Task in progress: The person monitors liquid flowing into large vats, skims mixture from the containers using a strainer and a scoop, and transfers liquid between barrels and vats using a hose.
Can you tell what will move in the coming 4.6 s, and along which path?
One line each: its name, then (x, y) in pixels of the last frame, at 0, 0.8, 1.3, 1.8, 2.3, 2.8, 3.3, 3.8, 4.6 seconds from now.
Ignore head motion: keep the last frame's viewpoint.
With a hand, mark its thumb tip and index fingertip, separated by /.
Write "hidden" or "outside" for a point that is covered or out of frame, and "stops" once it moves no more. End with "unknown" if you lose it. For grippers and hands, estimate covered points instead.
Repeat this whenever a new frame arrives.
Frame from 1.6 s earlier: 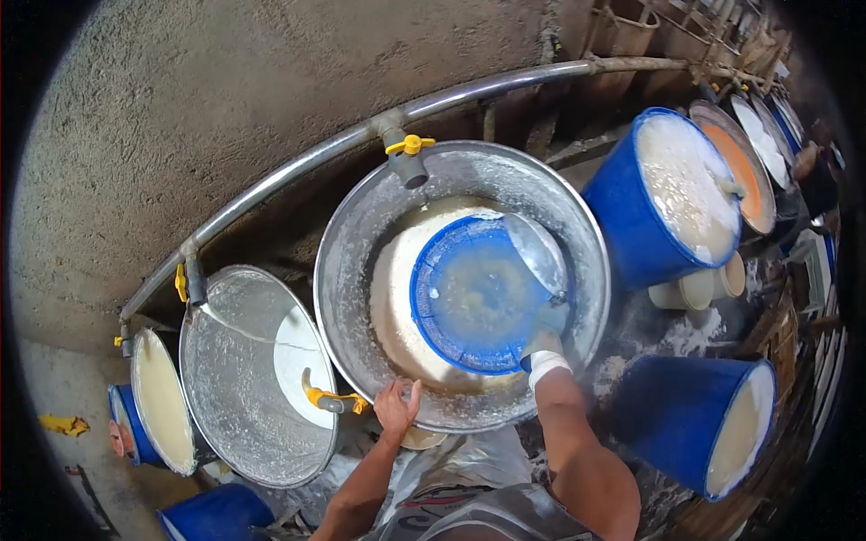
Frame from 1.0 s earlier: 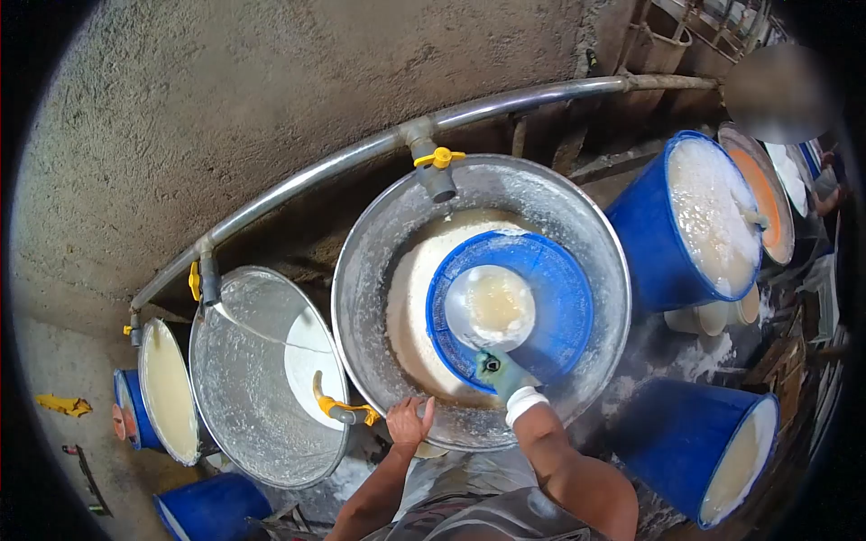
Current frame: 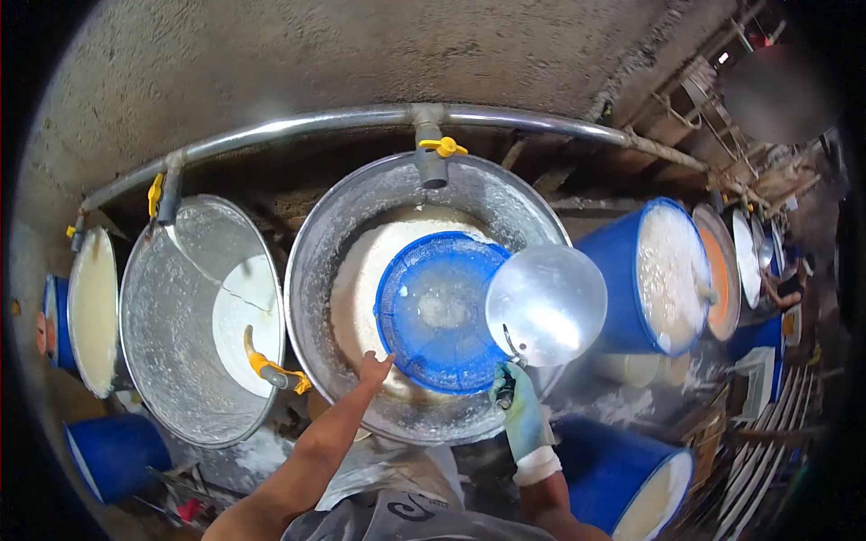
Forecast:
blue plastic strainer basket: (447, 312) (452, 308) (450, 306) (441, 316) (402, 319) (304, 317) (212, 348) (204, 368) (208, 376)
round metal scoop: (545, 306) (486, 269) (457, 334) (431, 320) (592, 377) (530, 333) (489, 286) (445, 245) (385, 327)
left hand: (394, 355)/(373, 351) (396, 357)/(396, 343) (396, 357)/(386, 340) (374, 366)/(364, 345) (323, 383)/(311, 363) (239, 427)/(222, 405) (214, 486)/(199, 468) (250, 522)/(225, 504) (231, 500)/(220, 483)
right hand: (510, 364)/(502, 366) (552, 325)/(557, 322) (510, 333)/(510, 334) (477, 378)/(468, 382) (526, 431)/(513, 427) (502, 385)/(498, 387) (473, 295)/(474, 292) (429, 257)/(426, 255) (415, 344)/(414, 350)

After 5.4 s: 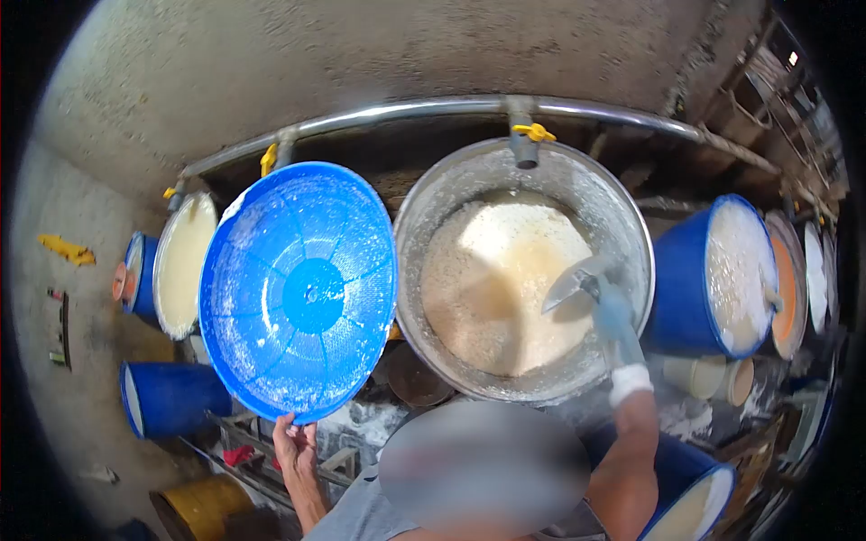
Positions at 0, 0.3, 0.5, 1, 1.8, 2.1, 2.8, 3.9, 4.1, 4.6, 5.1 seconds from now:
blue plastic strainer basket: (303, 292) (291, 293) (281, 292) (261, 310) (227, 325) (229, 312) (223, 304) (218, 285) stops
round metal scoop: (571, 284) (541, 258) (514, 287) (538, 277) (535, 292) (540, 305) hidden hidden (560, 332) (560, 332) hidden
yellowish bent hose with taped elbow: (391, 309) (391, 309) (391, 309) (391, 309) (391, 309) (391, 309) (541, 306) (554, 363) (569, 397) (562, 377) (254, 385)
left hand: (289, 416)/(288, 406) (300, 414)/(296, 406) (314, 403)/(308, 400) (312, 403)/(302, 397) (281, 414)/(277, 409) (292, 397)/(273, 394) (255, 376)/(246, 377) (272, 382)/(273, 380) (292, 381)/(294, 378) (332, 417)/(328, 414) (292, 464)/(295, 454)
right hand: (600, 301)/(597, 281) (587, 296)/(595, 273) (577, 294)/(571, 275) (574, 262)/(568, 259) (559, 273)/(558, 275) (562, 292)/(559, 283) (543, 297)/(550, 292) (559, 320)/(565, 306) (580, 314)/(585, 296) (575, 328)/(571, 281) (269, 491)/(228, 451)

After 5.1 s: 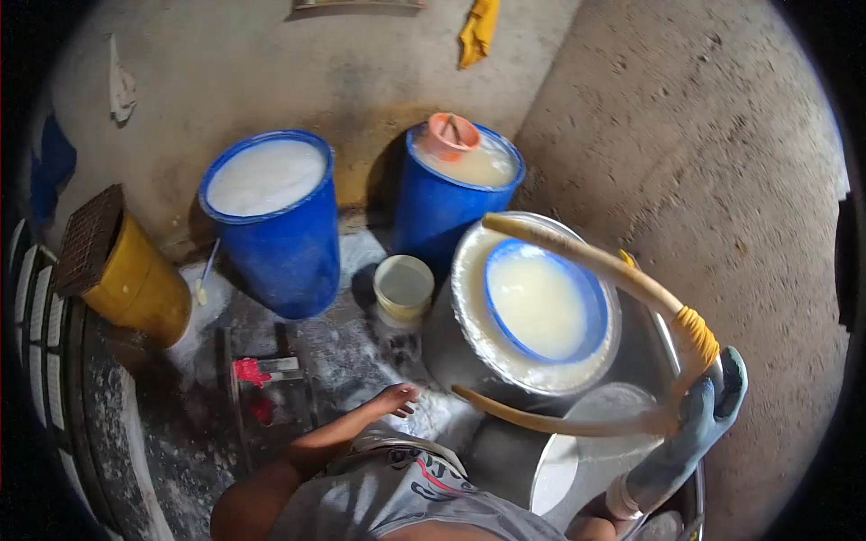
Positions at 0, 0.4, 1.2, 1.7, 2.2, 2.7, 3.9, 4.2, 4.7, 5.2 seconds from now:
yellowish bent hose with taped elbow: (706, 365) (582, 265) (361, 120) (292, 120) (260, 147) (251, 187) (269, 161) (282, 147) (336, 104) (494, 234)
left hand: (422, 394)/(421, 394) (260, 291)/(286, 291) (216, 43)/(227, 53) (258, 57)/(257, 59) (267, 134)/(258, 133) (258, 175)/(250, 174) (160, 136)/(160, 139) (162, 120)/(161, 118) (211, 38)/(217, 48) (313, 73)/(313, 83)
right hand: (707, 387)/(731, 357) (586, 252)/(596, 241) (406, 236)/(407, 235) (402, 224)/(404, 222) (378, 224)/(380, 224) (366, 211)/(370, 210) (298, 123)/(303, 120) (306, 115)/(313, 112) (409, 82)/(417, 81) (518, 258)/(499, 251)

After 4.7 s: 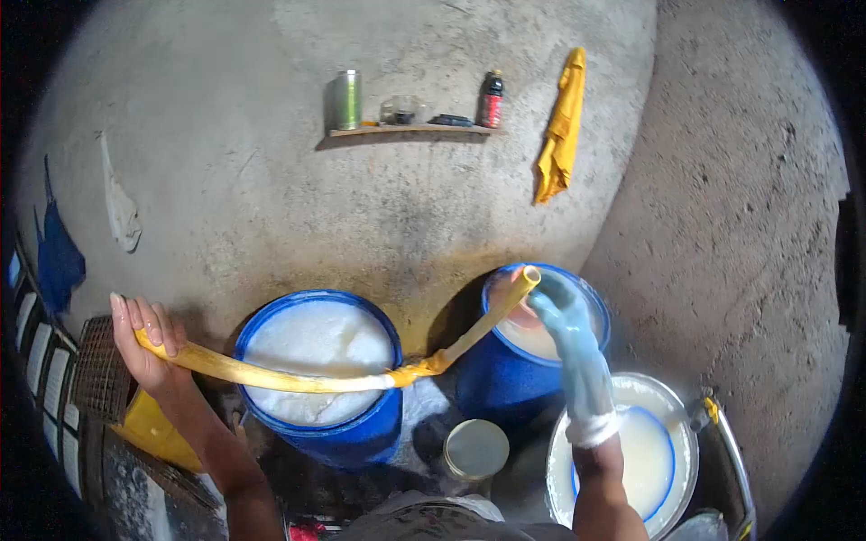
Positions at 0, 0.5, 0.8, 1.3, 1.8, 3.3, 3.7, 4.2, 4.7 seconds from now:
yellowish bent hose with taped elbow: (417, 369) (629, 473) (644, 517) outside outside stops
left hand: (111, 300)/(135, 328) (358, 312)/(366, 341) (480, 379)/(486, 372) (516, 434)/(507, 425) (457, 424)/(452, 414) (375, 382)/(353, 378) stops
right hand: (529, 295)/(534, 276) (625, 469)/(607, 461) (650, 519)/(637, 510) outside outside outside outside outside outside

